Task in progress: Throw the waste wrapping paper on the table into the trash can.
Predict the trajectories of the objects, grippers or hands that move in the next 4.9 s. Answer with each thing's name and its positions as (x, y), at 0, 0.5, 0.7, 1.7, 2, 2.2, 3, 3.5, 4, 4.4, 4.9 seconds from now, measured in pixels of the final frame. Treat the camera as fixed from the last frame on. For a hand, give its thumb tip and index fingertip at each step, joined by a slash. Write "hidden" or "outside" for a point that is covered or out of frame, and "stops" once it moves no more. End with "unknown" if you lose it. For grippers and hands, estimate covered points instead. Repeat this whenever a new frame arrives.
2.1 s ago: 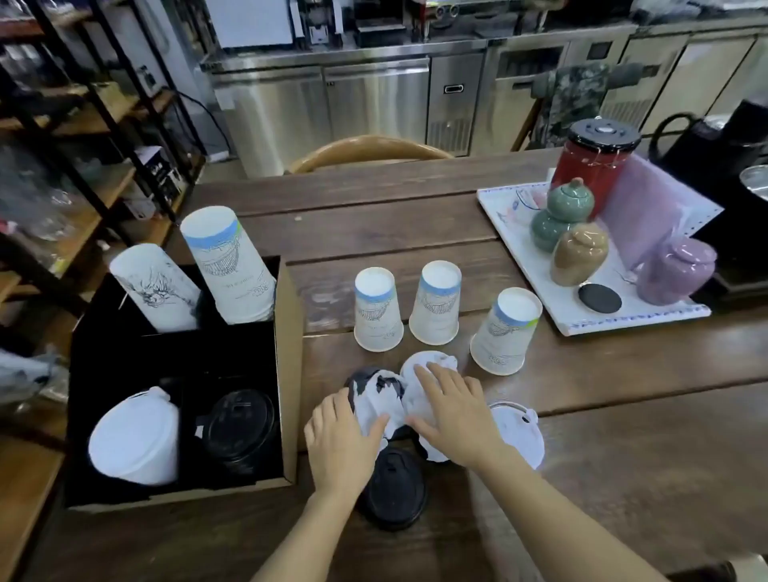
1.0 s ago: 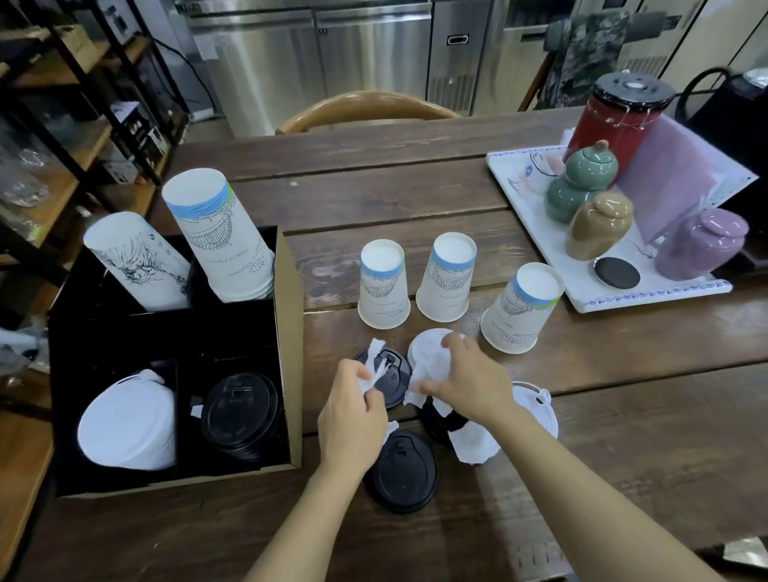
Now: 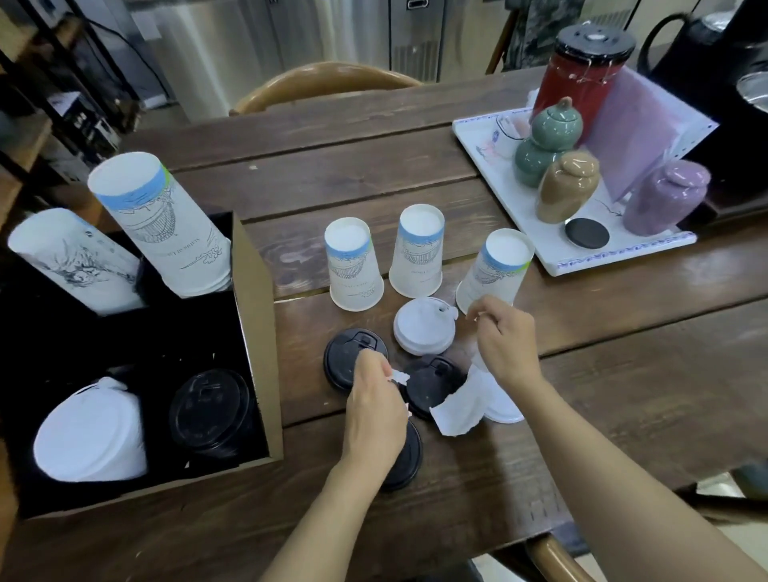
crumpled white wrapping paper: (398, 378) hidden hidden (198, 579) outside outside outside outside hidden hidden hidden
crumpled white wrapping paper: hidden hidden hidden (361, 488) outside outside (211, 570) outside hidden hidden hidden
white wrapping paper scrap: (461, 407) (478, 395) (477, 387) outside hidden hidden hidden hidden hidden hidden hidden
left hand: (374, 382)/(390, 381) (458, 438)/(458, 413) (478, 424)/(455, 383) (208, 537)/outside outside outside outside outside outside unknown
right hand: (489, 317)/(468, 318) (495, 317)/(505, 345) (490, 313)/(500, 341) (296, 433)/(344, 449) outside outside outside outside outside unknown

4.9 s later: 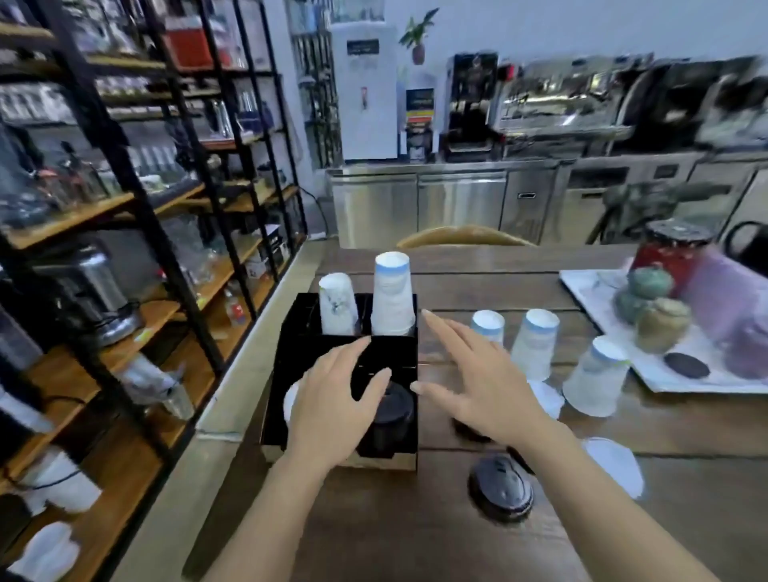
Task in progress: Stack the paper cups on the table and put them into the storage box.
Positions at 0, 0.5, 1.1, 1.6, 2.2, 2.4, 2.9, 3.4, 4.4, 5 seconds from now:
white paper cup with blue band: (535, 344) (535, 344) (535, 343) (546, 296) (495, 304) (488, 335) (505, 333) (544, 343) (535, 355) hidden
white paper cup with blue and green band: (598, 376) (598, 376) (598, 376) (598, 376) (598, 376) (598, 376) (598, 376) (594, 374) (541, 340) (535, 348)
left hand: (387, 365)/(372, 327) (528, 308)/(511, 286) (551, 321)/(534, 307) (557, 279)/(549, 267) (469, 293)/(477, 307) (474, 309)/(474, 326) (499, 316)/(498, 324) (540, 319)/(532, 329) (513, 312)/(513, 330) (526, 313)/(529, 330)
right hand: (414, 381)/(420, 307) (535, 322)/(545, 277) (540, 327)/(549, 294) (540, 288)/(553, 258) (493, 294)/(505, 276) (484, 328)/(491, 312) (504, 321)/(509, 298) (580, 361)/(597, 329) (537, 327)/(554, 322) (520, 364)/(529, 337)

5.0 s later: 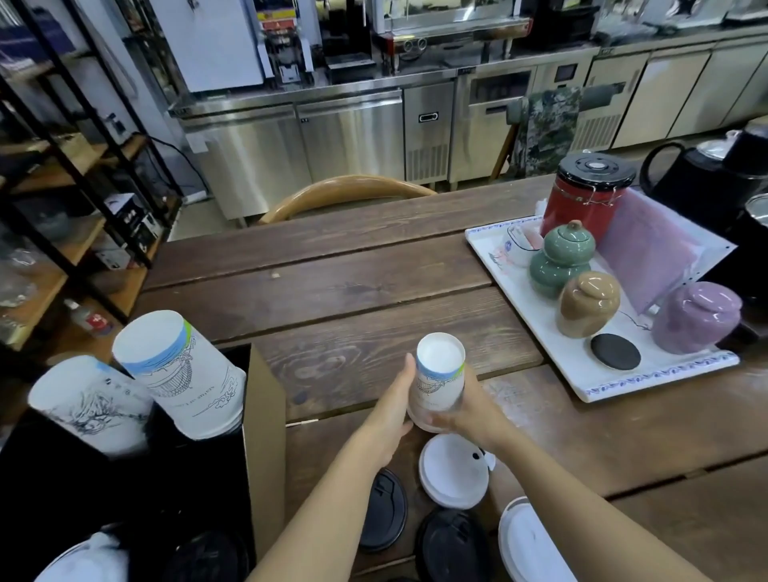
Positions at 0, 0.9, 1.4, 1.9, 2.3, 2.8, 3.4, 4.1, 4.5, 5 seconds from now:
white paper cup with blue and green band: (437, 380) (393, 381) (399, 393) (375, 337) (89, 189) outside (89, 409) (94, 401) stops
left hand: (414, 350)/(426, 360) (370, 360)/(388, 358) (369, 377)/(371, 396) (339, 338)/(356, 332) outside/(39, 235) outside (14, 372)/(46, 354) (15, 353)/outside (348, 475)/(327, 411) (364, 535)/(347, 483)
right hand: (416, 421)/(426, 370) (384, 407)/(404, 350) (383, 427)/(410, 378) (350, 383)/(386, 318) (88, 283)/(147, 170) outside (14, 396)/(44, 368) (62, 396)/(87, 313) (321, 545)/(378, 424) (374, 566)/(393, 471)

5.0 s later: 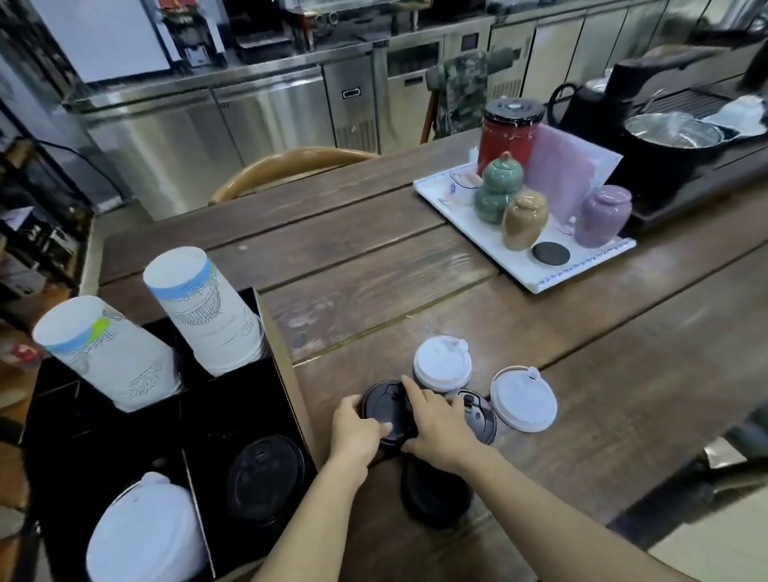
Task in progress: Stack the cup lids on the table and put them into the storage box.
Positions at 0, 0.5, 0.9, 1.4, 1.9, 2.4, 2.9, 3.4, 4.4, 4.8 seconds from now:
black plastic cup lid: (389, 410) (425, 391) (466, 400) (469, 419) (462, 410) (431, 424) (432, 478) (434, 485) (271, 448) (259, 459)
black plastic cup lid: (475, 416) (475, 416) (475, 416) (467, 433) (460, 430) (435, 450) hidden hidden hidden hidden
black plastic cup lid: (436, 493) (436, 493) (436, 493) (436, 493) (436, 493) (436, 493) (436, 493) (444, 519) hidden hidden
left hand: (388, 424)/(362, 395) (421, 399)/(408, 380) (466, 401)/(453, 388) (465, 409)/(457, 402) (458, 414)/(449, 396) (429, 430)/(425, 428) (433, 483)/(423, 477) (447, 501)/(419, 484) (241, 457)/(248, 457) (224, 464)/(226, 472)
right hand: (402, 443)/(401, 371) (430, 410)/(432, 357) (483, 397)/(480, 381) (475, 401)/(491, 414) (463, 408)/(476, 390) (435, 409)/(434, 401) (433, 463)/(429, 449) (431, 476)/(448, 482) (271, 430)/(290, 431) (248, 447)/(280, 445)

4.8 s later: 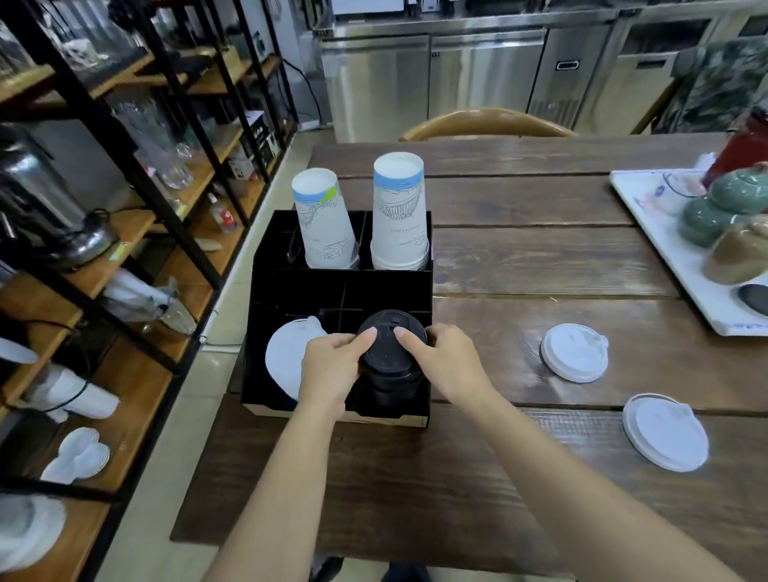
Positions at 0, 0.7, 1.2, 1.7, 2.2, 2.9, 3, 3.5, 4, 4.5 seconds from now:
white plastic cup lid: (666, 432) (666, 432) (666, 432) (663, 427) (654, 410) (569, 349) (569, 351) (574, 351) (569, 356) (574, 326)
left hand: (374, 330)/(375, 335) (371, 325)/(363, 321) (512, 283)/(496, 250) (674, 434)/(662, 405) (648, 408)/(639, 389) (549, 333)/(553, 326) (549, 336)/(552, 330) (571, 322)/(569, 324) (572, 334)/(558, 329) (571, 315)/(559, 307)
right hand: (395, 326)/(410, 343) (401, 325)/(418, 309) (521, 321)/(554, 305) (673, 427)/(696, 415) (686, 419)/(697, 404) (602, 347)/(605, 347) (601, 349)/(602, 350) (609, 347)/(597, 349) (598, 349)/(588, 361) (596, 312)/(590, 308)

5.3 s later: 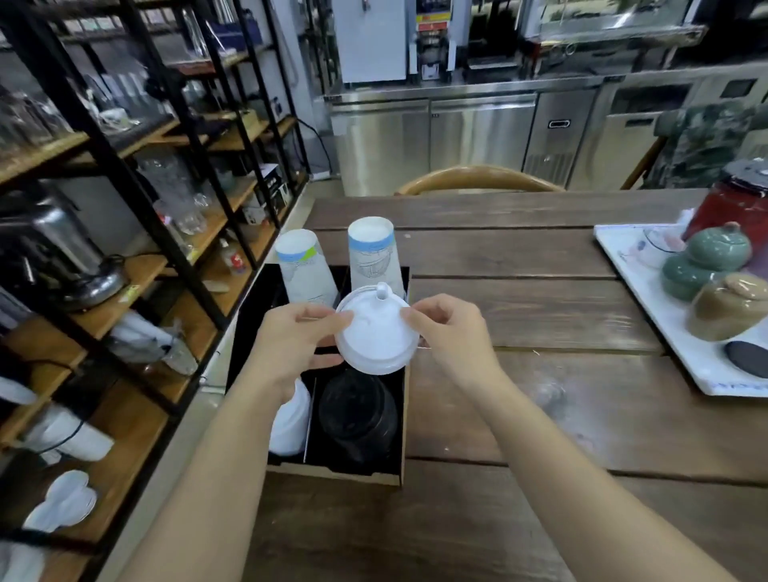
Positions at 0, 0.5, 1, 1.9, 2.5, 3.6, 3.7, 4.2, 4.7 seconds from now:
white paper cup with blue and green band: (306, 271) (306, 271) (306, 271) (306, 271) (302, 276) (296, 273) (288, 271) stops
white plastic cup lid: (377, 329) (254, 361) (258, 396) stops
left hand: (351, 312)/(346, 315) (237, 345)/(240, 355) (244, 383)/(247, 389) (250, 378)/(267, 366) (246, 266)/(255, 254) (255, 248)/(262, 239) (256, 240)/(268, 234) (329, 226)/(357, 224) (339, 246)/(358, 247)
right hand: (403, 308)/(403, 316) (283, 343)/(288, 340) (291, 373)/(292, 373) (295, 371)/(293, 379) (298, 309)/(305, 275) (300, 301)/(310, 262) (311, 282)/(312, 260) (372, 307)/(398, 254) (366, 307)/(396, 265)

